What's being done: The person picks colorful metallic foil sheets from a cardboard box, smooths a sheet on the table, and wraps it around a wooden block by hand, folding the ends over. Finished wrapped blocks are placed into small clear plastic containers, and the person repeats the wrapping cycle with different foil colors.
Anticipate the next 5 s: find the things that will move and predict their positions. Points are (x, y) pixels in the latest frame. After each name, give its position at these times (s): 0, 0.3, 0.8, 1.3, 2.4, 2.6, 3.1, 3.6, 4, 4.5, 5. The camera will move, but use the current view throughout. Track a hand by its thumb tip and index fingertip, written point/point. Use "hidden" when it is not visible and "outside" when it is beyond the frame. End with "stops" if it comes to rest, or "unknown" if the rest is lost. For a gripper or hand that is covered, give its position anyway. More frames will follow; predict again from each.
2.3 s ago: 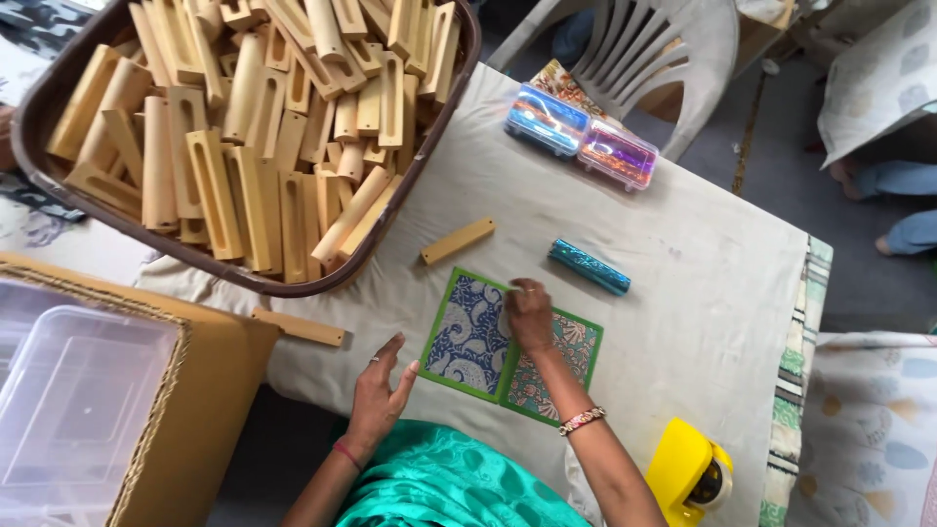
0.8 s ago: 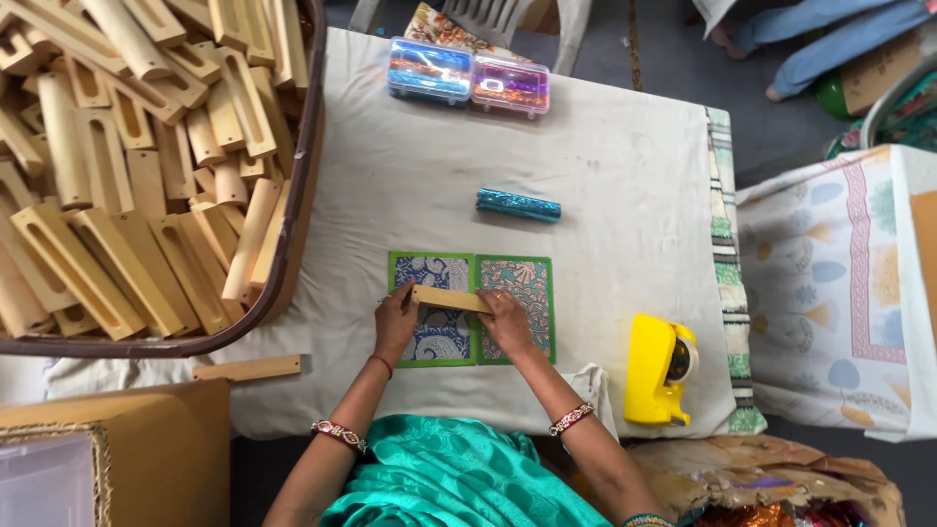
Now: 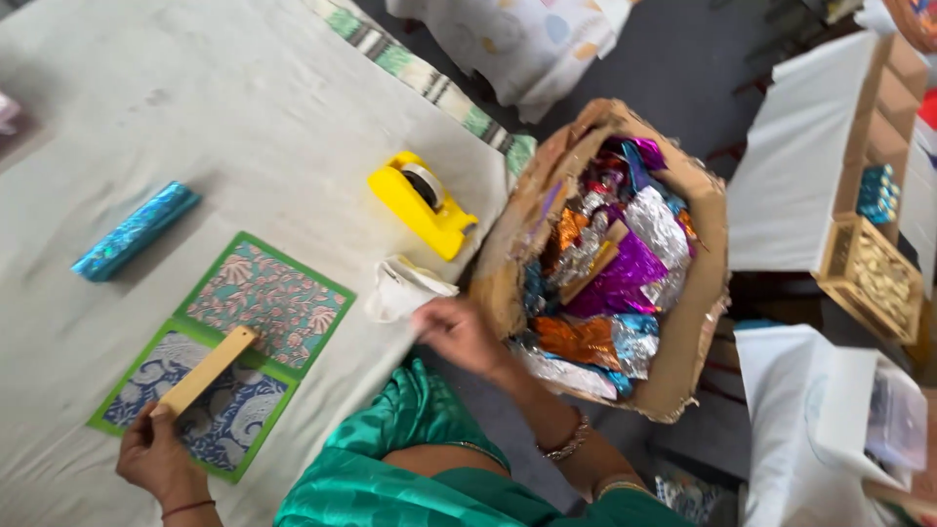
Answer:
light wooden block: (205, 373) (214, 365) (223, 362) (225, 363) (214, 370) (209, 375) (203, 372) (210, 372) (200, 387) stops
brown and silver foil sheet: hidden hidden hidden hidden hidden (654, 157) (662, 144) (722, 89) (411, 226) (312, 282) (290, 326)
blue and silver foil sheet: (640, 170) (640, 170) (640, 170) (640, 170) (638, 160) (691, 146) (695, 158) (703, 143) (437, 291) (346, 353) (390, 292)
crumpled silver foil sheet: (657, 227) (657, 227) (659, 208) (653, 224) (692, 235) stops
left hand: (163, 408)/(155, 402) (176, 400)/(168, 394) (183, 397)/(180, 390) (185, 396)/(183, 391) (173, 405)/(173, 402) (167, 411)/(166, 407) (160, 409)/(159, 407) (161, 403)/(148, 403) (413, 310)/(366, 255) (306, 331)/(321, 334) (222, 364)/(232, 356)
right hand: (422, 321)/(418, 314) (633, 249)/(635, 245) (685, 229)/(695, 219) (676, 213)/(680, 210) (639, 199)/(640, 182) (681, 173)/(685, 164) (711, 154)/(713, 150) (729, 118)/(722, 128) (437, 247)/(425, 247) (331, 302)/(333, 307) (407, 237)/(401, 241)

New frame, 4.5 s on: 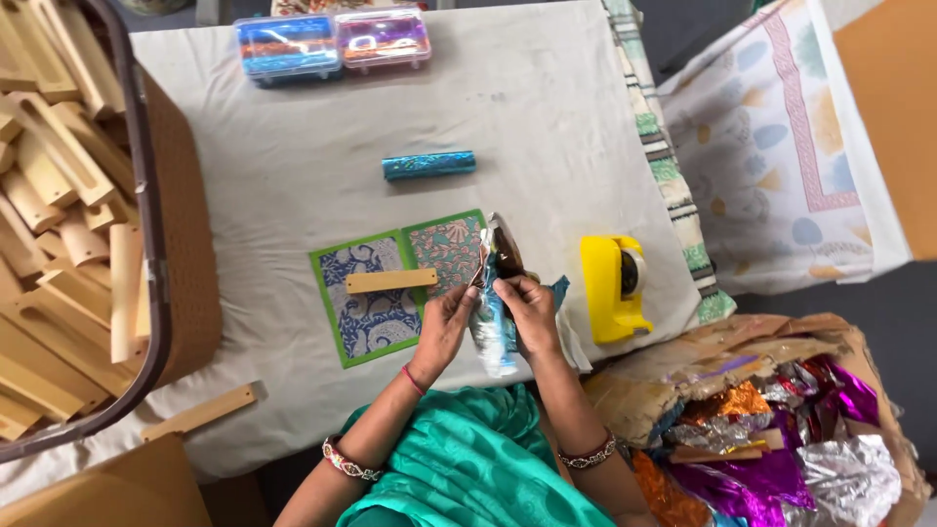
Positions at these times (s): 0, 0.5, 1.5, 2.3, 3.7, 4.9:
light wooden block: (391, 280) (391, 280) (391, 280) (391, 280) (391, 280) (479, 245)
brown and silver foil sheet: (499, 261) (453, 282) (438, 285) (410, 291) (416, 331) (402, 302)
blue and silver foil sheet: (498, 325) (568, 303) (800, 373) (786, 366) (791, 399) (791, 399)
left hand: (474, 290)/(477, 302) (394, 275)/(403, 274) (390, 274)/(397, 267) (369, 280)/(374, 276) (362, 300)/(312, 258) (366, 272)/(368, 274)
right hand: (501, 283)/(498, 288) (595, 273)/(584, 274) (849, 375)/(844, 376) (737, 351)/(749, 330) (419, 265)/(414, 262) (483, 269)/(489, 240)

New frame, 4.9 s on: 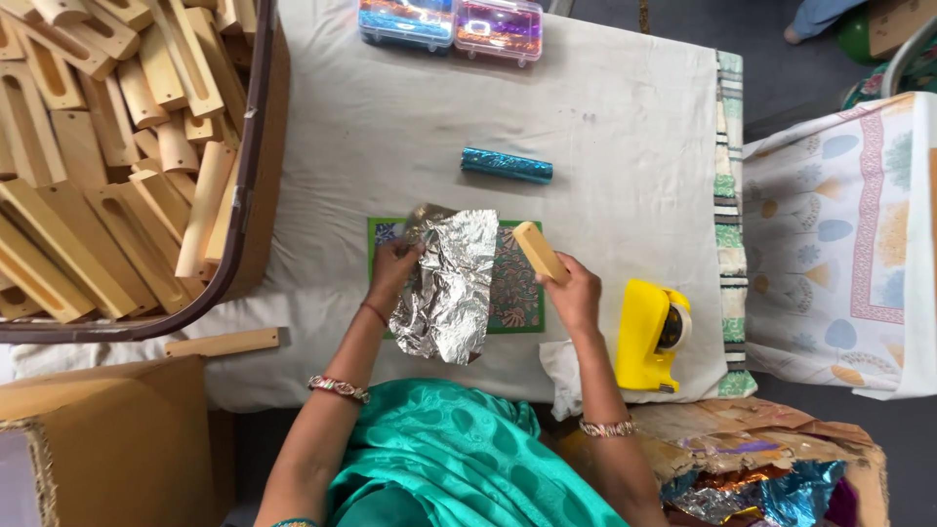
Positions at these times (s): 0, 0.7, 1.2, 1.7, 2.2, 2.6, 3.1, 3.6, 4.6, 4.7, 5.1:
light wooden block: (540, 253) (441, 248) (430, 246) (436, 247) (436, 253) (440, 253) (440, 252) (436, 252) (444, 257) stops
brown and silver foil sheet: (445, 284) (446, 287) (437, 292) (435, 293) (436, 297) stops
left hand: (421, 246)/(420, 248) (411, 254)/(407, 254) (393, 252)/(383, 234) (389, 250)/(391, 231) (389, 244)/(390, 228) (409, 254)/(393, 229) (409, 255)/(392, 228) (406, 254)/(393, 211) (408, 255)/(411, 247) (409, 255)/(410, 248) (405, 268)/(407, 265)
right hand: (536, 276)/(550, 251) (458, 265)/(455, 241) (452, 261)/(446, 234) (464, 264)/(455, 235) (467, 264)/(453, 240) (470, 265)/(469, 228) (474, 247)/(490, 218) (461, 245)/(464, 239) (484, 242)/(488, 239) (470, 248)/(476, 240) (467, 271)/(471, 244)

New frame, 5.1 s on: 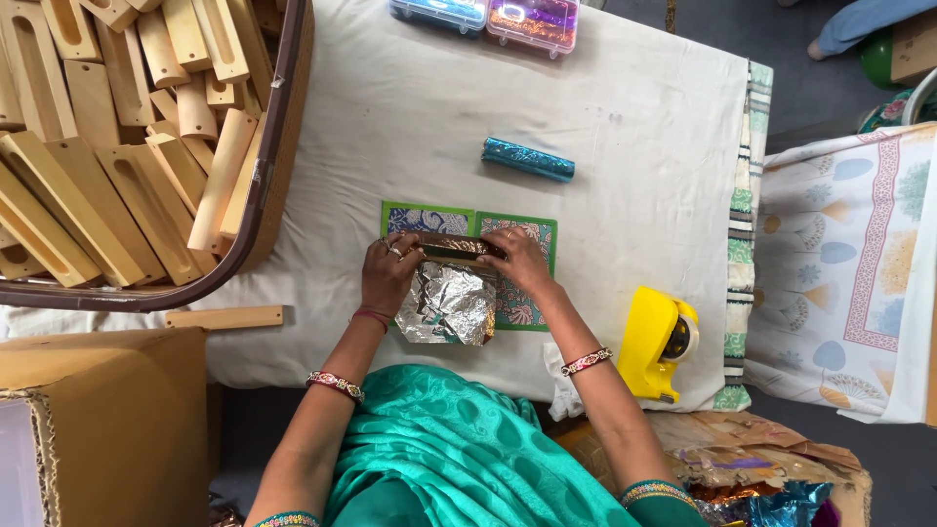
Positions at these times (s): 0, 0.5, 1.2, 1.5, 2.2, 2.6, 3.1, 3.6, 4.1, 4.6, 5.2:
light wooden block: (451, 250) (453, 249) (453, 251) (453, 250) (453, 254) (447, 255) (446, 254) (442, 260) (436, 262) (434, 258) (443, 261)
brown and silver foil sheet: (447, 293) (448, 290) (449, 290) (448, 290) (450, 289) (447, 287) (447, 283) (442, 288) (436, 281) (435, 278) (441, 283)
left hand: (417, 255)/(419, 252) (431, 261)/(429, 233) (419, 259)/(428, 234) (436, 265)/(432, 228) (422, 253)/(429, 238) (427, 274)/(424, 229) (422, 263)/(421, 244) (410, 267)/(417, 241) (376, 274)/(375, 257) (403, 242)/(394, 248) (432, 266)/(430, 233)
right hand: (477, 264)/(483, 237) (481, 267)/(483, 236) (479, 266)/(483, 238) (481, 266)/(483, 238) (474, 268)/(476, 242) (473, 271)/(476, 251) (466, 265)/(471, 243) (468, 270)/(467, 249) (465, 279)/(465, 254) stops

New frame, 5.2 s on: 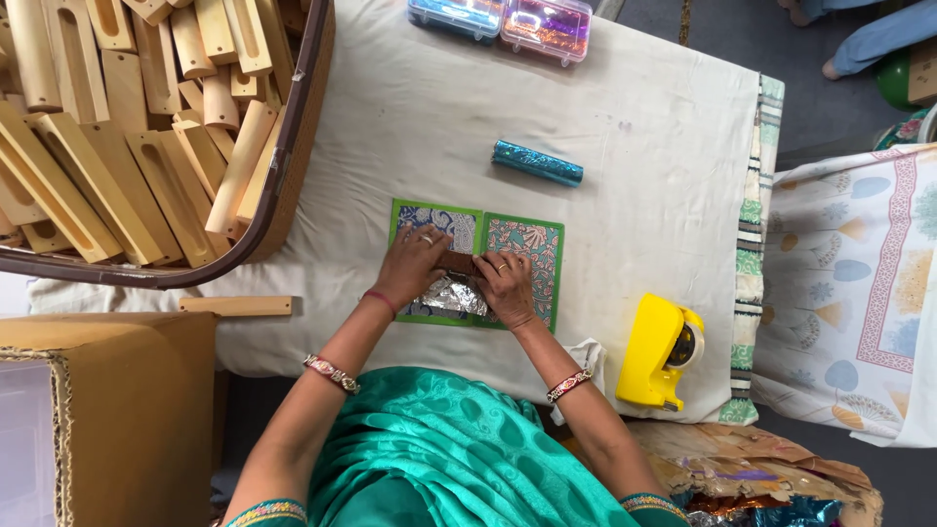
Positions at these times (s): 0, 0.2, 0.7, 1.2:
left hand: (442, 268)/(442, 235) (439, 272)/(444, 249) (429, 269)/(440, 258) (398, 271)/(405, 260)

